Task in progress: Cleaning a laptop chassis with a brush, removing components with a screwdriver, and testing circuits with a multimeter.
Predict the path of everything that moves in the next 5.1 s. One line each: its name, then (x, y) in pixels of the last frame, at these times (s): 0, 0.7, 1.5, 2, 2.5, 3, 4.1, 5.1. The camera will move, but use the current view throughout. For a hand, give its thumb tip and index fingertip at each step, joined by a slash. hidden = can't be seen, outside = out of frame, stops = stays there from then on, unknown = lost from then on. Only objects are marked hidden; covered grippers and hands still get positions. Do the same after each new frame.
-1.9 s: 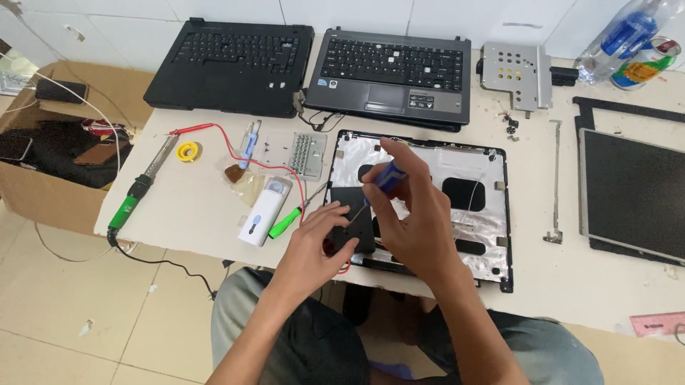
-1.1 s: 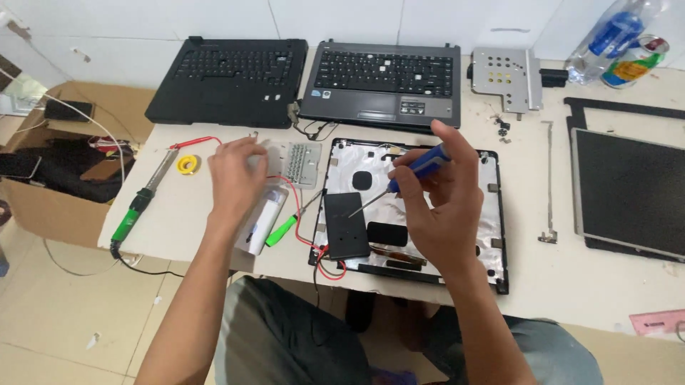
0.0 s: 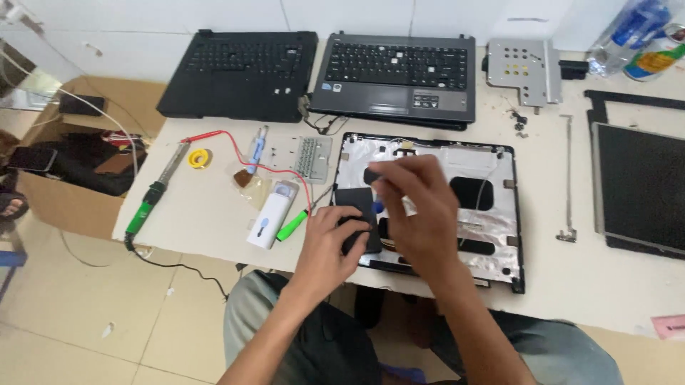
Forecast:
blue-handled screwdriver: (379, 203) (379, 203) (384, 195) (396, 197) (387, 193) (384, 188) (382, 191) (380, 196)
right hand: (377, 182)/(373, 160) (366, 186)/(377, 172) (362, 191)/(379, 171) (368, 189)/(379, 178) (369, 187)/(382, 167) (369, 187)/(383, 168) (365, 188)/(374, 157) (367, 190)/(371, 164)

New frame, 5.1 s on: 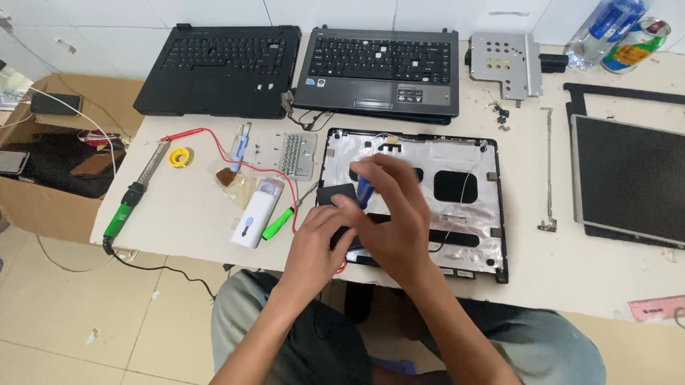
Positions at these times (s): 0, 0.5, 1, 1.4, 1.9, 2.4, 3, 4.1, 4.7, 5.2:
blue-handled screwdriver: (364, 192) (369, 182) (375, 176) (371, 178) (370, 187) (389, 178) (362, 191) (359, 192) (361, 187) (370, 180)
right hand: (351, 186)/(354, 160) (360, 184)/(358, 150) (365, 182)/(384, 136) (362, 187)/(379, 145) (361, 173)/(377, 147) (391, 159)/(409, 135) (365, 180)/(357, 155) (361, 179)/(351, 149) (346, 191)/(346, 145) (359, 186)/(365, 140)

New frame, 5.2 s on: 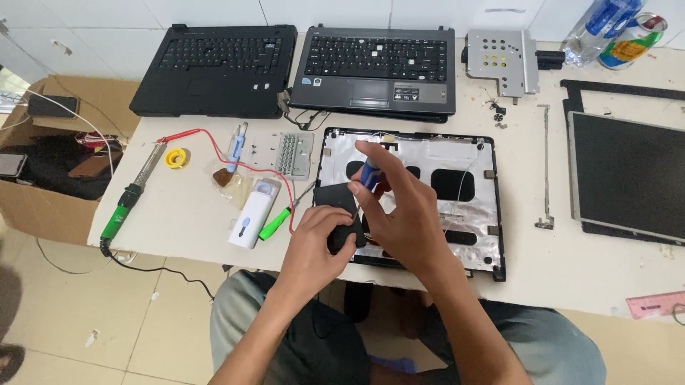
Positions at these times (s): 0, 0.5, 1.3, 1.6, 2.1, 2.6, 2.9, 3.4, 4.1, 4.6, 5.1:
blue-handled screwdriver: (367, 180) (375, 177) (455, 154) (433, 183) (391, 214) (379, 189) (361, 193) (406, 159) (410, 182) (418, 200) (418, 200)
black multimeter body: (339, 215) (338, 216) (339, 217) (341, 214) (365, 209) (360, 205) (352, 199) (348, 190) (342, 189) (338, 189) (348, 191)
black multimeter back cover: (338, 207) (338, 209) (339, 214) (341, 212) (367, 205) (364, 197) (356, 193) (398, 156) (415, 178) stops
black and orange 9V battery: hidden hidden hidden hidden hidden hidden hidden (353, 217) (351, 216) (349, 216) (381, 205)
left hand: (354, 235)/(353, 223) (352, 235)/(351, 223) (216, 139)/(224, 126) (353, 237)/(315, 201) (385, 236)/(339, 182) (333, 188)/(347, 163) (332, 152)/(360, 165) (318, 168)/(353, 175) (307, 167)/(350, 160) (302, 170)/(325, 146) (323, 163)/(336, 164)
right hand: (356, 185)/(361, 140) (363, 178)/(372, 136) (460, 135)/(513, 101) (428, 169)/(447, 134) (367, 212)/(389, 200) (334, 205)/(378, 189) (331, 204)/(371, 194) (370, 169)/(406, 165) (367, 207)/(391, 188) (338, 223)/(369, 210) (389, 200)/(378, 217)

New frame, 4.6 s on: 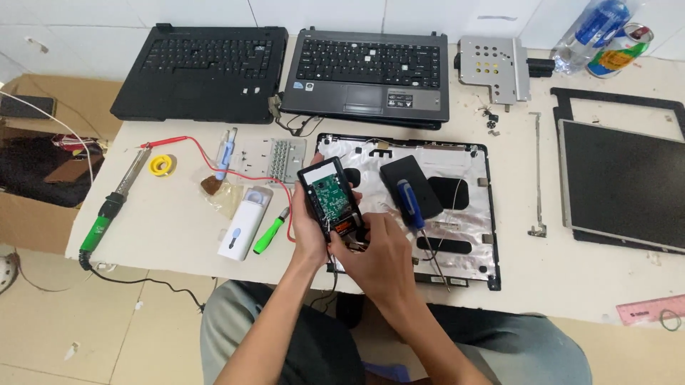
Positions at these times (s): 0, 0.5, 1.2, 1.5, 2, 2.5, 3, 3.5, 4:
black multimeter body: (332, 199) (342, 201) (347, 214) stops
black and orange 9V battery: (342, 227) (376, 216) (372, 233) (344, 217) (341, 210) (333, 217) stops
left hand: (294, 179)/(318, 153) (315, 172)/(328, 173) (343, 217)/(347, 201) (323, 202)/(335, 198) (325, 202)/(332, 207) (335, 206)/(332, 215) (331, 205)/(337, 214) stops
right hand: (331, 234)/(363, 220) (384, 211)/(372, 227) (374, 222)/(368, 230) (358, 223)/(352, 211) (348, 216)/(346, 200) (350, 220)/(353, 218) (349, 220)/(352, 222) (351, 217)/(348, 215) (350, 215)/(353, 213)

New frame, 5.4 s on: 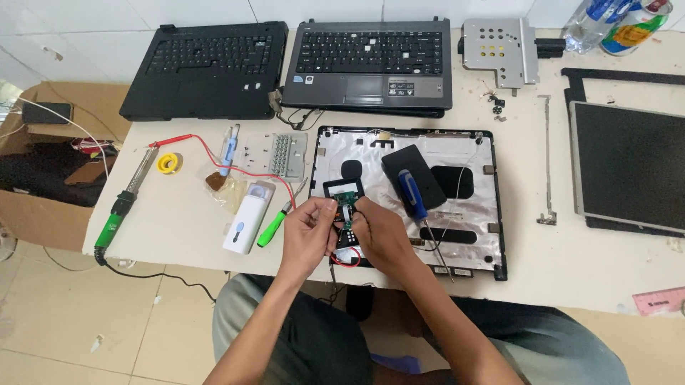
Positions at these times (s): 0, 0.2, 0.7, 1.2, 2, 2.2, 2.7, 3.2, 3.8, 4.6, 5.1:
left hand: (333, 203)/(341, 215) (330, 203)/(338, 212) (326, 203)/(334, 212) (339, 214)/(335, 207) (340, 216)/(331, 221) (340, 216)/(332, 221) (346, 219)/(337, 226) (331, 207)/(346, 201) (331, 206)/(343, 202) (323, 204)/(337, 200) (323, 204)/(337, 201)
right hand: (357, 214)/(357, 224) (355, 214)/(353, 216) (350, 212)/(351, 207) (355, 207)/(356, 202) (361, 205)/(353, 199) (357, 208)/(351, 198) (359, 214)/(356, 200) (356, 216)/(349, 201) (354, 218)/(344, 202) (342, 216)/(342, 200) (339, 219)/(341, 213)

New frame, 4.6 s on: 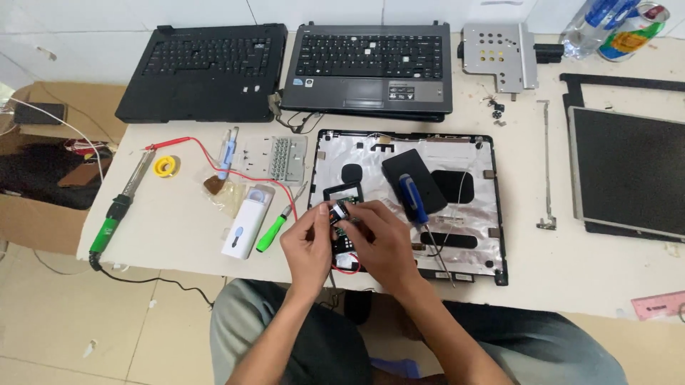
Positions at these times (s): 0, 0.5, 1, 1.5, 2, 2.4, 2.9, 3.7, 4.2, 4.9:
black and orange 9V battery: (336, 213) (337, 216) (330, 196) (332, 190) (337, 199) (348, 237) (349, 247) stops
left hand: (323, 208)/(337, 204) (323, 208)/(336, 205) (329, 200)/(336, 187) (340, 193)/(331, 186) (347, 206)/(338, 190) (356, 244)/(348, 226) (360, 252)/(350, 238) (348, 250)/(345, 235) (349, 247)/(344, 235) (348, 253)/(331, 208)
right hand: (341, 221)/(342, 204) (339, 224)/(341, 217) (370, 229)/(362, 208) (361, 236)/(356, 223) (375, 232)/(368, 206) (370, 245)/(360, 210) (365, 251)/(359, 229) (363, 257)/(363, 243) (368, 254)/(368, 238) (365, 248)/(363, 230)

